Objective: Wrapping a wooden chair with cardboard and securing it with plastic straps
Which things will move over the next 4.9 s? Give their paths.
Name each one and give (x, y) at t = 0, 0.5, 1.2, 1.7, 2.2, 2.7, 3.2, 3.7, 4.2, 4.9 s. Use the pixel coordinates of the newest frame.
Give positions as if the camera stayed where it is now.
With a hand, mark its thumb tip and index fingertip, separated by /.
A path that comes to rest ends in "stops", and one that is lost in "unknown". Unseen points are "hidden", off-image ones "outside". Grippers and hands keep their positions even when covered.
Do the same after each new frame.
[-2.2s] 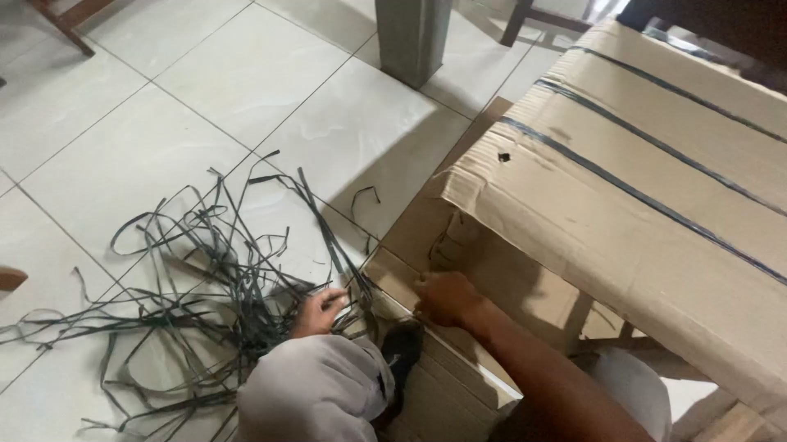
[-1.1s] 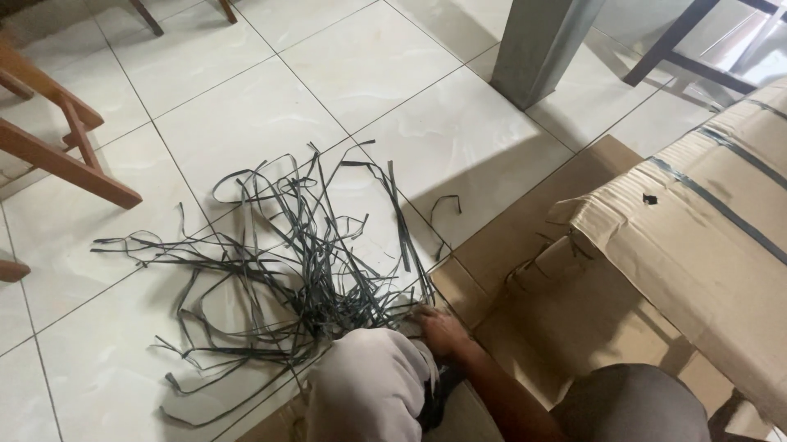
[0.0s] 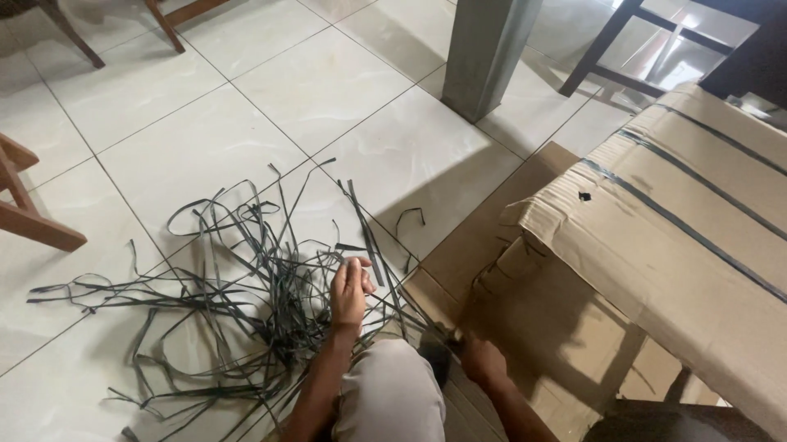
black plastic strap: (400, 312) (419, 294) (525, 285) (539, 219) (544, 226) (590, 245) (601, 270) (634, 296) (693, 337) (693, 340)
left hand: (353, 261)/(371, 266) (369, 226)/(397, 232) (527, 158)/(551, 177) (678, 258)/(657, 266) (705, 296)/(692, 287) (709, 313)/(711, 299) (752, 375)/(734, 359) outside outside outside
right hand: (466, 349)/(465, 339) (497, 348)/(492, 335) (579, 372)/(576, 367) (665, 435)/(653, 428) outside outside outside outside outside outside

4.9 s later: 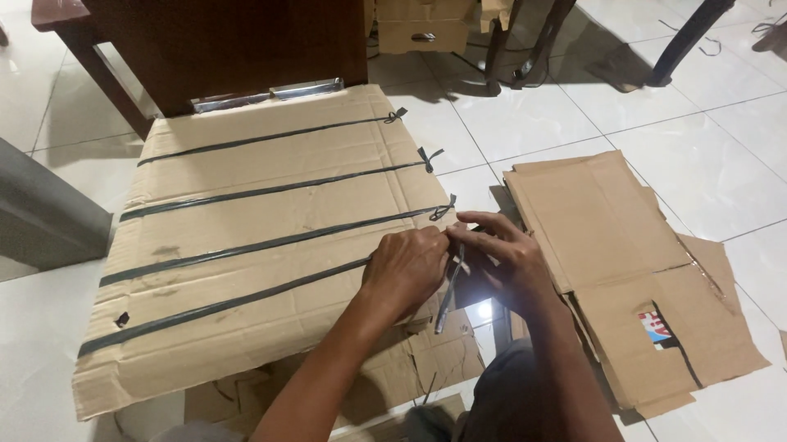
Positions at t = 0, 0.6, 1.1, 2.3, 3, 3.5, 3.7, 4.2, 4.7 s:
black plastic strap: (283, 289) (278, 295) (241, 302) (276, 299) (278, 291) (277, 297) (276, 288) (277, 281) (276, 304)
left hand: (446, 247)/(437, 255) (434, 303)/(428, 248) (335, 274)/(340, 260) (77, 331)/(71, 346) (410, 249)/(406, 250) (445, 237)/(438, 247) (448, 235)/(446, 236) (461, 243)/(471, 222) (442, 247)/(457, 238)
right hand: (465, 249)/(446, 234) (472, 227)/(467, 234) (485, 222)/(478, 248) (471, 226)/(477, 259) (495, 215)/(479, 234) (469, 226)/(467, 220) (464, 230)/(459, 234) (477, 227)/(469, 245) (473, 223)/(486, 217)

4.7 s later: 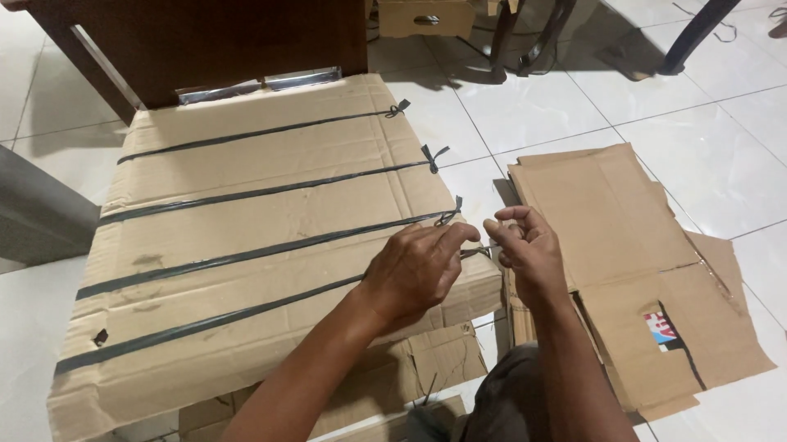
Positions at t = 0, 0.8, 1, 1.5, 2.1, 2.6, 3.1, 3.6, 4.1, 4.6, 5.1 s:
black plastic strap: (277, 304) (278, 305) (278, 304) (271, 307) (247, 317) (251, 313) (246, 327) (274, 325) (298, 312) stops
left hand: (453, 248)/(469, 239) (464, 269)/(475, 224) (457, 270)/(472, 225) (452, 270)/(476, 274) (479, 271)/(479, 270) (467, 269)/(490, 271) (495, 276)/(482, 279) (493, 257)/(492, 259) (484, 251)/(488, 257) stops
right hand: (485, 222)/(498, 217) (485, 244)/(483, 227) (484, 245)/(481, 229) (485, 242)/(480, 230) (486, 243)/(480, 232) (486, 243)/(476, 232) (490, 250)/(484, 239) (503, 243)/(500, 232) (519, 233)/(521, 226) (501, 262)/(492, 266) (515, 233)/(497, 236)

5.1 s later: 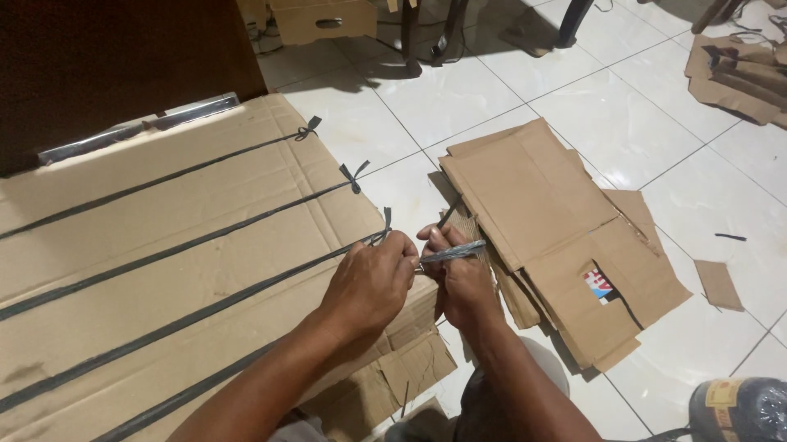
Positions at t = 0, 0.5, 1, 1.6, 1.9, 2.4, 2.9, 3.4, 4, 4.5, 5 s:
black plastic strap: (224, 372) (224, 373) (181, 395) (218, 382) (217, 383) (217, 384) (215, 385) (213, 388) (212, 389) (178, 408) (198, 401)
left hand: (409, 260)/(409, 263) (412, 257)/(419, 259) (405, 279)/(408, 275) (401, 261)/(401, 264) (400, 264)/(401, 264) (403, 265)/(405, 264) (406, 265)/(403, 267) (402, 266)/(407, 264) (415, 269)/(405, 271) (399, 281)/(392, 296) (420, 269)/(423, 273)
right hand: (436, 229)/(420, 235) (415, 228)/(403, 235) (423, 230)/(410, 234) (427, 273)/(419, 260) (431, 277)/(424, 270) (427, 270)/(416, 264) (422, 270)/(416, 260) (426, 262)/(418, 278) (420, 255)/(418, 273) (429, 249)/(433, 242) (418, 254)/(417, 246)

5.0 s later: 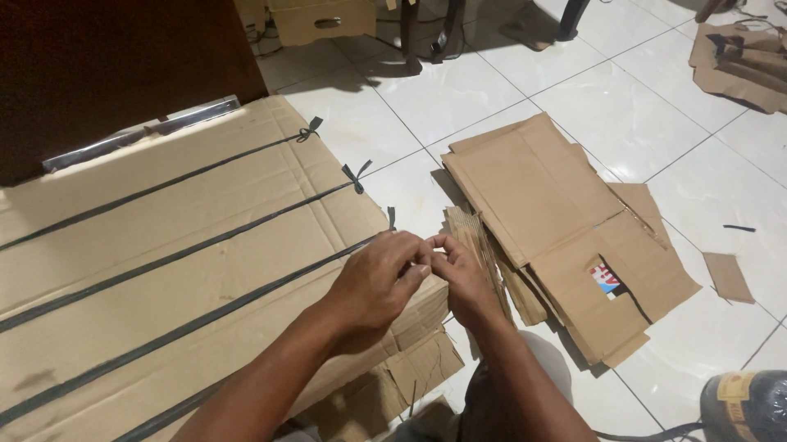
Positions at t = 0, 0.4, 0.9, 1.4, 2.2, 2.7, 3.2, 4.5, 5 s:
right hand: (420, 252)/(420, 244) (416, 259)/(416, 243) (424, 238)/(417, 241) (437, 252)/(432, 260) (433, 276)/(424, 270) (425, 277)/(430, 274) (429, 279)/(417, 267) (439, 279)/(437, 277) (431, 275)/(429, 279)

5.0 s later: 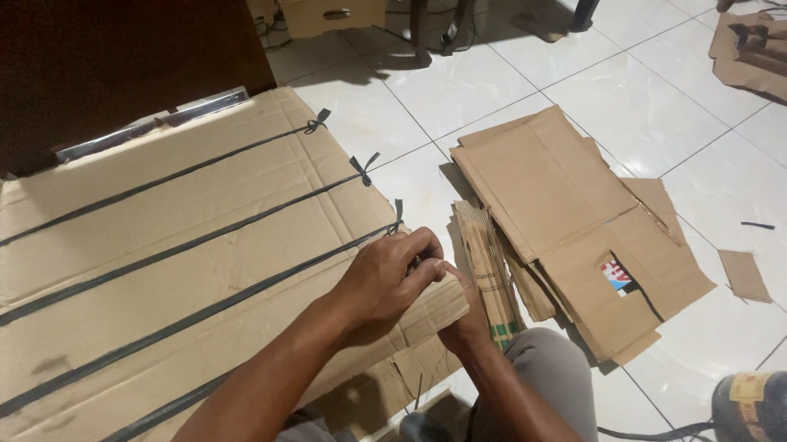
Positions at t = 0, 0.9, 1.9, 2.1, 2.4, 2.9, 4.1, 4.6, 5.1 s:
black plastic strap: (209, 388) (206, 393) (206, 390) (210, 349) stops
left hand: (433, 262)/(435, 264) (433, 264)/(438, 266) (438, 281)/(437, 263) (436, 289)/(438, 250) (382, 325)/(382, 299) (233, 422)/(210, 375) (186, 397)/(166, 368) (199, 409)/(161, 358) (174, 382)/(185, 358)
right hand: (437, 274)/(434, 277) (445, 277)/(434, 277) (452, 291)/(438, 290) (468, 279)/(446, 269) (473, 276)/(451, 267) (432, 284)/(428, 258) (273, 354)/(204, 316) (256, 290)/(252, 251) (292, 193)/(322, 191)

